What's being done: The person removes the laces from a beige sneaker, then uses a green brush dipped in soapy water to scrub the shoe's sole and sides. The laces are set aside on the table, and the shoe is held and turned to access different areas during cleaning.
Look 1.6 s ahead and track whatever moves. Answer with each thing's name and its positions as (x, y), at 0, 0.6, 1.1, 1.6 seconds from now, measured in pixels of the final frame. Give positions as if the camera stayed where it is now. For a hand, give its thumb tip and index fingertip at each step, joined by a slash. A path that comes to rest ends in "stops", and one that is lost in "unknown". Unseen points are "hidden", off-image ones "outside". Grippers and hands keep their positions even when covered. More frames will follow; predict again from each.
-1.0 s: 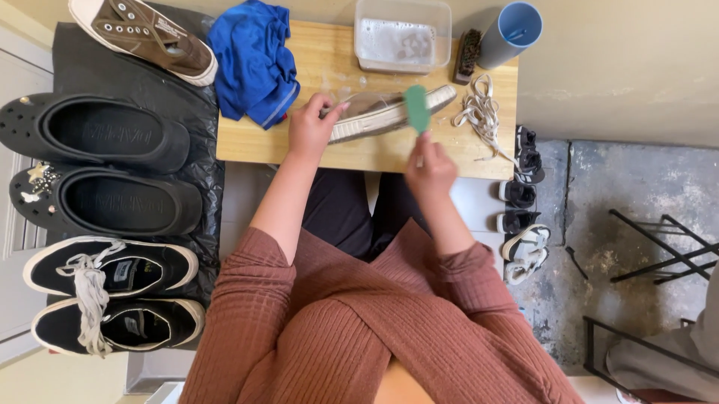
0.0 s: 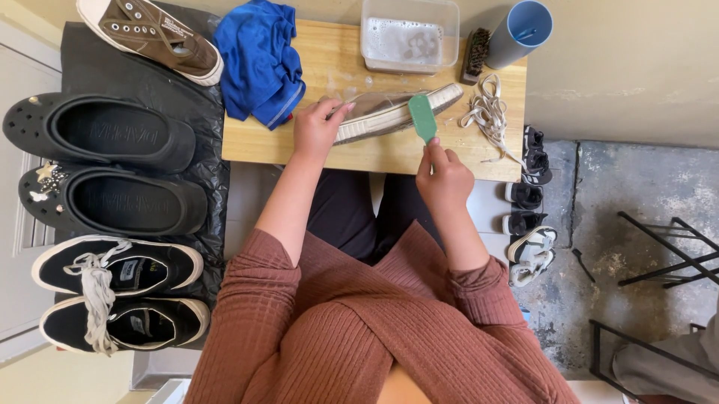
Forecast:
green scrub brush: (425, 125) (413, 136) (388, 149) (425, 129)
right hand: (430, 153)/(430, 144) (419, 164)/(420, 153) (396, 178)/(394, 167) (429, 153)/(428, 147)

